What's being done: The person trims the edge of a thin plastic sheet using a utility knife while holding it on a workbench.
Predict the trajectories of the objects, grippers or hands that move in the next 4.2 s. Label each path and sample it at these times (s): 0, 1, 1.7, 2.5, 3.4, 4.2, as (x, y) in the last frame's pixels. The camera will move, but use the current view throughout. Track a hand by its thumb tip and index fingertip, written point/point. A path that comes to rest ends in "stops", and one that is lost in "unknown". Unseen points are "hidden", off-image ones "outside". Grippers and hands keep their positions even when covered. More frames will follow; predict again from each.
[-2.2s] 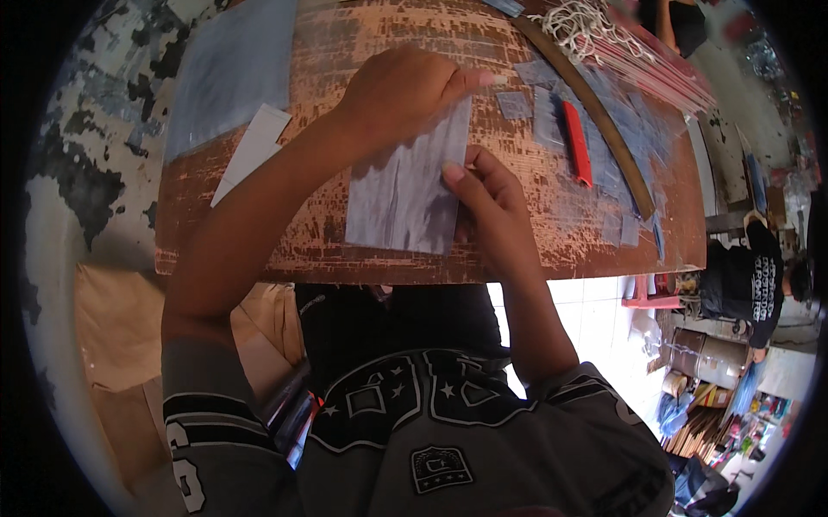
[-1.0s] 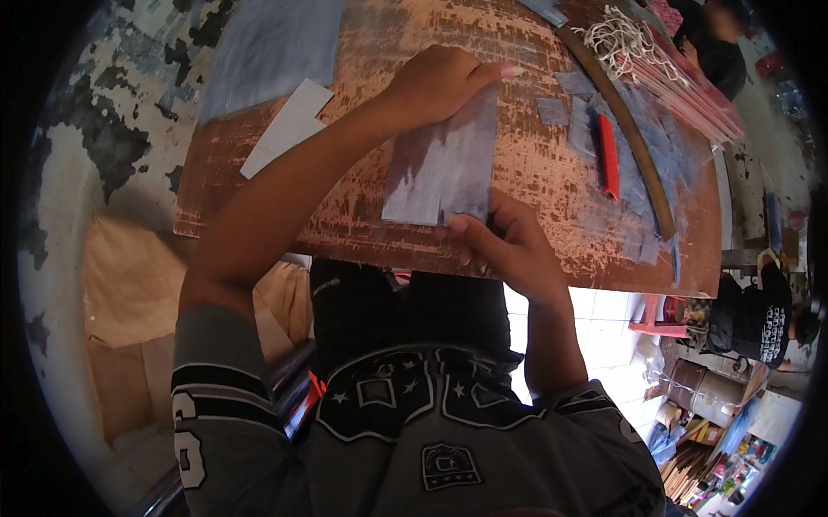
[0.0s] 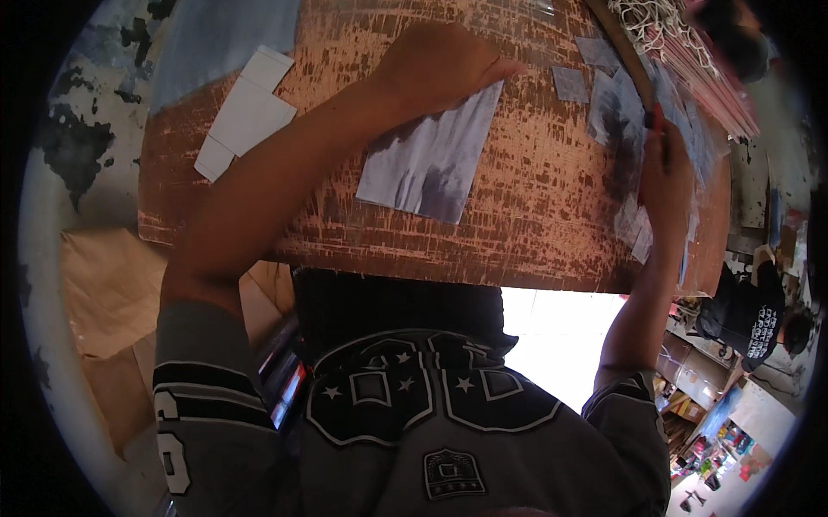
red utility knife: (657, 123) (490, 184) stops
left hand: (521, 74)/(464, 75) (507, 81)/(485, 73) (515, 85)/(482, 73) (508, 84)/(477, 75) stops
right hand: (651, 137)/(654, 121) (498, 213)/(518, 192) stops

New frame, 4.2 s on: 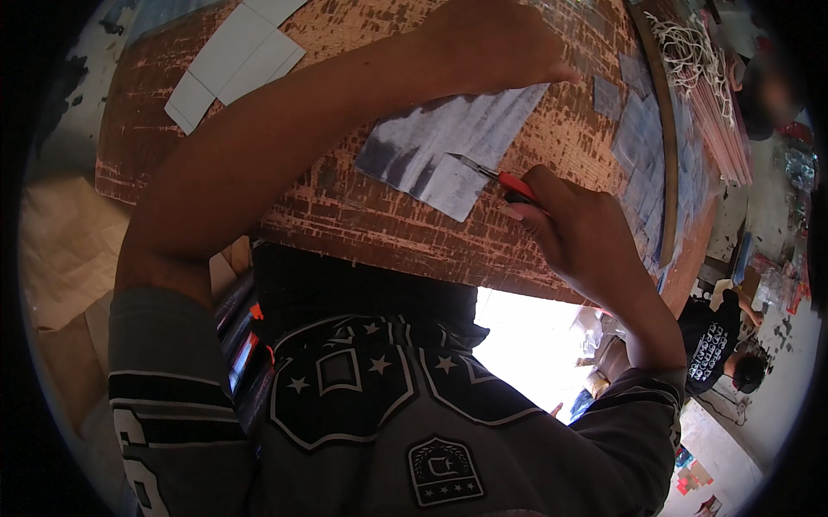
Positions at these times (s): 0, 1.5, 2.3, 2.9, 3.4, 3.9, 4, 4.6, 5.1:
red utility knife: (517, 186) (517, 185) (535, 199) (585, 221) (612, 197) (604, 228) (597, 248) stops
left hand: (548, 84)/(515, 61) (553, 82)/(511, 57) (551, 84)/(520, 61) (577, 79)/(510, 61) (576, 79)/(506, 73) (570, 78)/(500, 68) (571, 77)/(498, 69) (565, 78)/(511, 59) (563, 79)/(516, 65)
right hand: (510, 211)/(538, 200) (513, 212)/(542, 204) (529, 222)/(555, 210) (568, 236)/(583, 212) (597, 200)/(622, 173) (588, 191)/(637, 163) (579, 194)/(628, 165) (592, 208)/(607, 188) (459, 202)/(455, 160)

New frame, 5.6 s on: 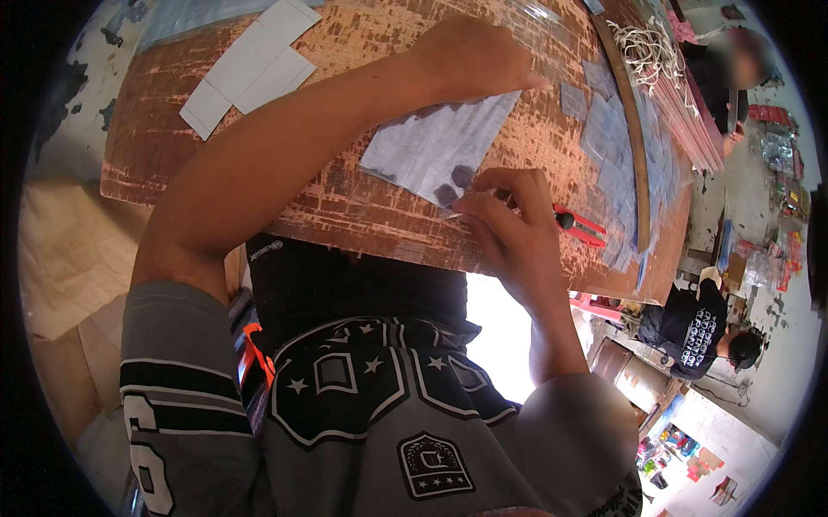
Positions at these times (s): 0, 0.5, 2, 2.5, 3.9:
red utility knife: (573, 222) (569, 224) (491, 182) (497, 186) (495, 177)
right hand: (470, 219)/(465, 204) (529, 241)/(533, 220) (507, 206)/(486, 164) (509, 210)/(489, 164) (483, 197)/(507, 187)

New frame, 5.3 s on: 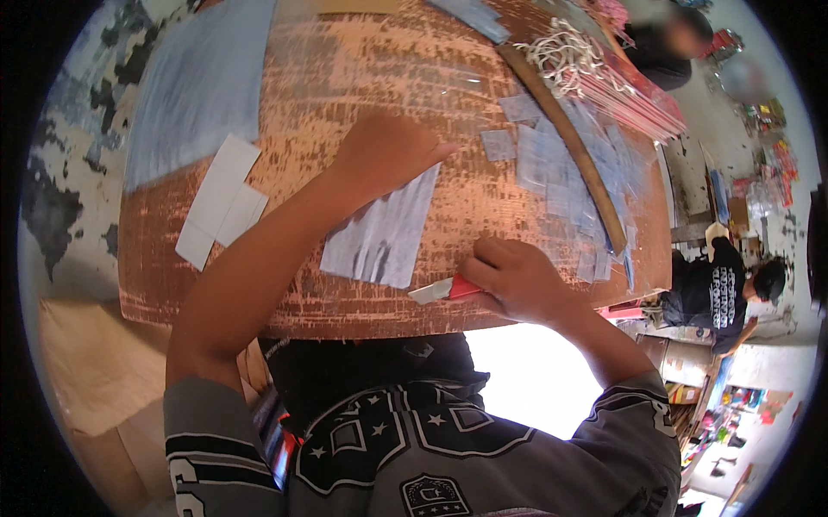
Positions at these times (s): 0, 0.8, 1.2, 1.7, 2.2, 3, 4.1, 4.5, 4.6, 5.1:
red utility knife: (463, 286) (457, 275) (458, 272) (466, 274) (453, 245) (442, 243) (452, 244) (459, 245) (460, 245) (465, 247)
right hand: (475, 296)/(470, 272) (458, 290)/(470, 266) (458, 287)/(470, 265) (468, 288)/(473, 263) (446, 265)/(462, 250) (429, 265)/(454, 249) (441, 266)/(467, 248) (447, 267)/(473, 252) (449, 267)/(474, 252) (454, 270)/(479, 254)

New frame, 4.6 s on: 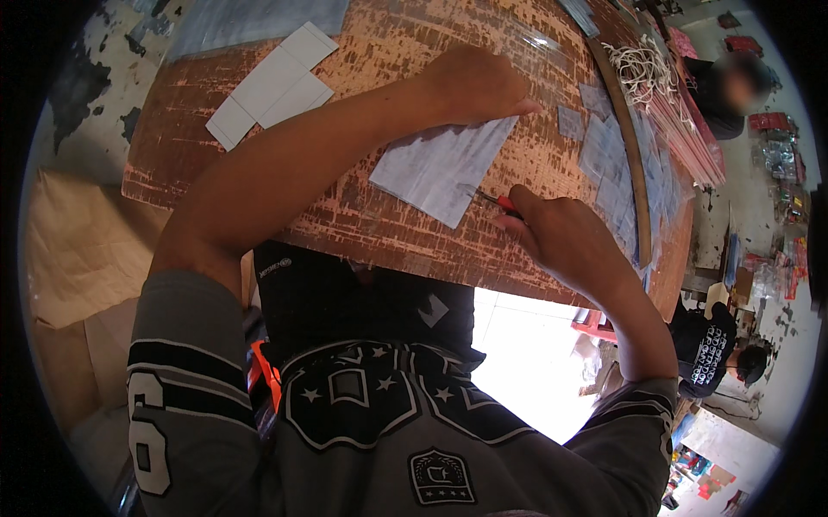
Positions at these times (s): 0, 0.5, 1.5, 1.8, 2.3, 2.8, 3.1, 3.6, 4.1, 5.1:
small stack of translucent plastic sheets: (444, 158) (443, 156) (445, 158) (444, 156) (440, 156) (444, 140) (483, 110) (481, 138) (480, 152) (469, 161)
red utility knife: (508, 204) (513, 209) (520, 215) (520, 216) (585, 195) (591, 192) (597, 201) stops
left hand: (535, 110)/(487, 99) (532, 110)/(483, 101) (538, 108)/(485, 106) (533, 109)/(481, 105) (534, 107)/(485, 103) (536, 85)/(479, 93) (523, 13)/(466, 47) (377, 36)/(414, 75) (381, 83)/(413, 103) (449, 125)/(429, 123)
right hand: (499, 221)/(523, 215) (503, 225)/(527, 218) (510, 231)/(531, 224) (511, 234)/(535, 228) (579, 207)/(588, 196) (571, 198)/(591, 177) (493, 174)/(509, 160) (541, 177)/(555, 161) (540, 182)/(557, 160) (534, 195)/(526, 178)

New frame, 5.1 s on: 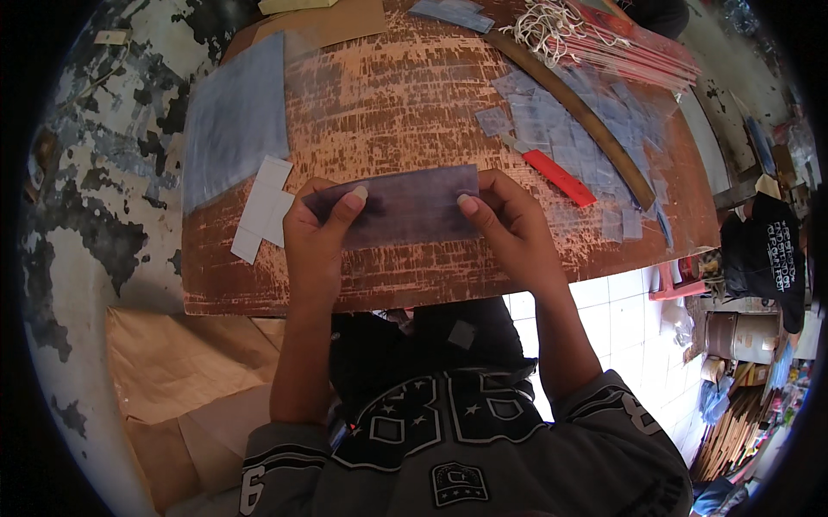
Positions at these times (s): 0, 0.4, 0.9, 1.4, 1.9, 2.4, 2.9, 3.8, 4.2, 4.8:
small stack of translucent plastic sheets: (395, 207) (400, 221) (404, 237) (407, 256) (417, 184) (396, 193) (402, 191) (397, 201) (398, 200) (409, 208)
left hand: (363, 192)/(354, 196) (370, 195)/(363, 197) (375, 200)/(369, 200) (413, 221)/(400, 201) (358, 147)/(371, 150) (379, 147)/(392, 165) (407, 140)/(406, 146) (470, 137)/(435, 149) (474, 144)/(439, 153) (470, 146)/(438, 159)
right hand: (461, 205)/(456, 194) (458, 215)/(449, 205) (458, 219)/(447, 220) (429, 253)/(429, 253) (438, 190)/(427, 185) (413, 204)/(402, 206) (419, 213)/(409, 214) (407, 214)/(403, 219) (428, 217)/(427, 224) (544, 175)/(548, 153)

